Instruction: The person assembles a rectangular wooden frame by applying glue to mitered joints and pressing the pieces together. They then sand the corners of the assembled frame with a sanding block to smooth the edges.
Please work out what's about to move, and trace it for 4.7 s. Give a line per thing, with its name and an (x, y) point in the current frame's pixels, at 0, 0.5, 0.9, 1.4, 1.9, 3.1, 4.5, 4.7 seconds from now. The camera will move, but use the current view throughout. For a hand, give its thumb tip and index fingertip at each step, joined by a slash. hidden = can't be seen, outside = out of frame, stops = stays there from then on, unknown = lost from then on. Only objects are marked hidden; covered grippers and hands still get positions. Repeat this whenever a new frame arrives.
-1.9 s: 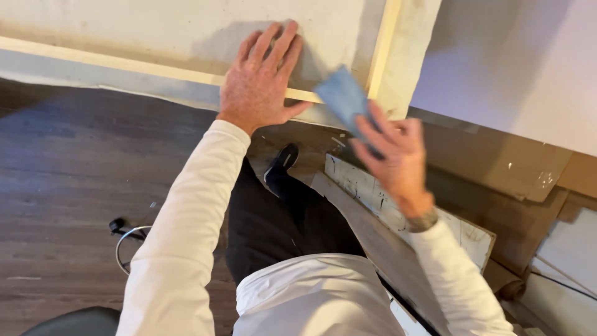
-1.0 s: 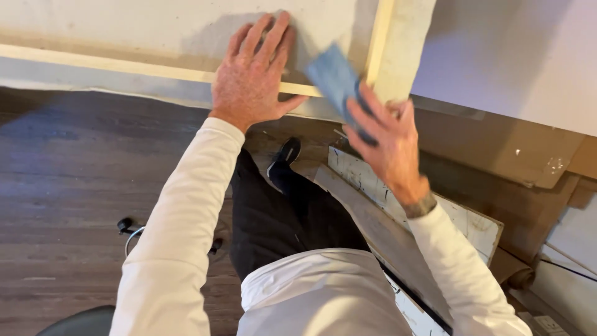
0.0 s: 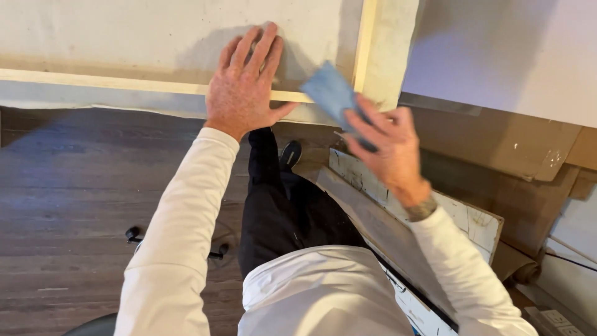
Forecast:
blue sanding block: (340, 104) (346, 73) (340, 112) (437, 198) (416, 188) (346, 66) (350, 97) (340, 77)
left hand: (302, 106)/(280, 39) (303, 109)/(277, 46) (302, 106)/(280, 38) (322, 121)/(330, 102) (332, 113)/(355, 95) (291, 106)/(268, 45) stops
right hand: (343, 129)/(346, 109) (348, 109)/(355, 88) (351, 138)/(355, 116) (435, 204)/(455, 186) (418, 199)/(429, 179) (347, 113)/(353, 91) (347, 128)/(352, 111) (345, 114)/(353, 95)

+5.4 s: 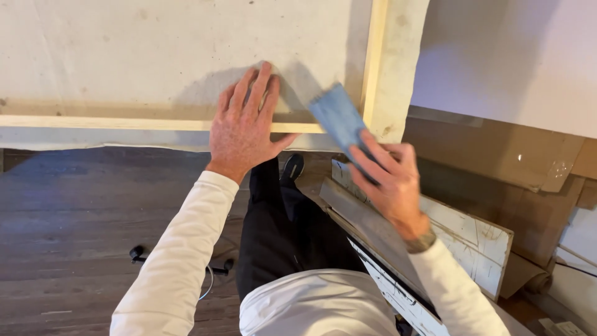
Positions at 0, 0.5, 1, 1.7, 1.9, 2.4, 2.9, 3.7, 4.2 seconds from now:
blue sanding block: (347, 129) (373, 93) (355, 129) (369, 119) (343, 115) (377, 91) (354, 126) (361, 91) (358, 127)
right hand: (352, 155)/(356, 141) (366, 135)/(372, 119) (358, 158)/(362, 141) (368, 151)/(372, 131) (358, 143)/(359, 128) (372, 134)/(376, 116) (363, 150)/(364, 135) (360, 135)/(366, 117) (366, 153)/(360, 141)

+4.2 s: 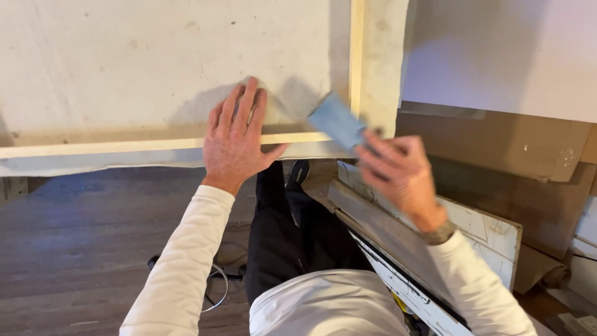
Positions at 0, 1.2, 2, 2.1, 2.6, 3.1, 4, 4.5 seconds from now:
blue sanding block: (347, 134) (437, 219) (424, 214) (438, 208) (422, 105) outside outside (150, 126)
left hand: (286, 139)/(264, 93) (330, 152)/(338, 139) (359, 139)/(342, 121) (354, 74)/(332, 41) (117, 47)/(80, 32) (195, 164)/(198, 178) (201, 167)/(199, 162) outside
right hand: (358, 160)/(349, 148) (430, 231)/(445, 218) (422, 231)/(435, 214) (432, 230)/(452, 203) (434, 116)/(435, 87) outside outside (160, 134)/(158, 101)

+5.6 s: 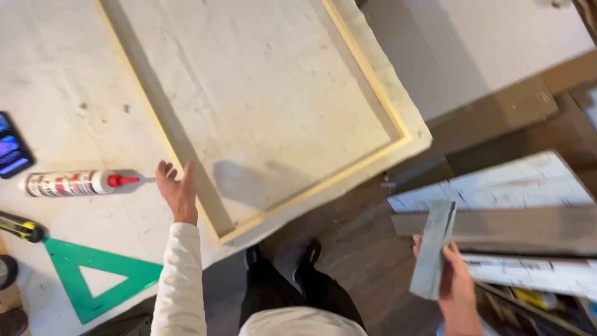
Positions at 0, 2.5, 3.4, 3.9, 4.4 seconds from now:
blue sanding block: (434, 248) outside outside outside (410, 17)
rectangular wooden frame: (252, 89) (252, 89) outside (259, 53) (268, 69)
right hand: (444, 248)/(438, 234) outside outside unknown

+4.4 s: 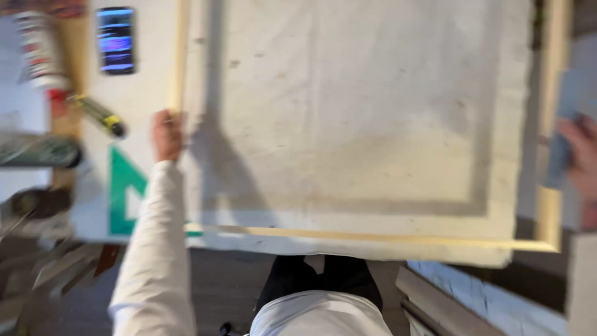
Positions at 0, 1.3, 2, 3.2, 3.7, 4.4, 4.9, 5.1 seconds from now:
blue sanding block: (562, 129) hidden (521, 324) (488, 220) (499, 232) (480, 230) (502, 234) (483, 246)
rectangular wooden frame: (368, 103) (362, 201) stops
green set square: (129, 198) (100, 212) (176, 247) hidden hidden hidden hidden hidden
left hand: (181, 117)/(173, 124) (161, 234)/(129, 217) (402, 241)/(426, 235) (435, 237)/(426, 200) stops

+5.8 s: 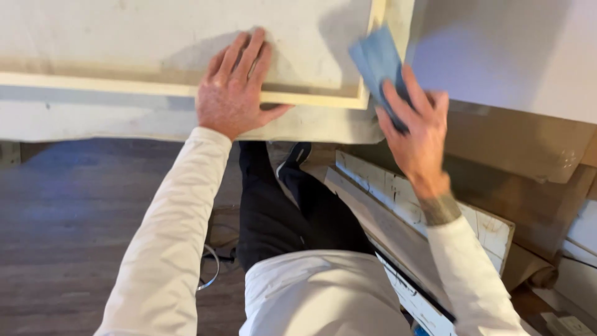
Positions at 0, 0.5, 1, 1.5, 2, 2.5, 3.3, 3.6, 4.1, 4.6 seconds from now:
blue sanding block: (385, 77) (348, 107) (351, 76) (378, 87) (344, 101) (357, 71) (364, 97) (357, 99) (341, 82) (375, 79)
right hand: (370, 112)/(379, 86) (355, 130)/(356, 109) (355, 109)/(362, 84) (366, 116)/(373, 92) (350, 127)/(351, 103) (356, 107)/(361, 85) (362, 124)/(366, 97) (356, 127)/(359, 101) (350, 114)/(355, 88) (364, 110)/(371, 85)

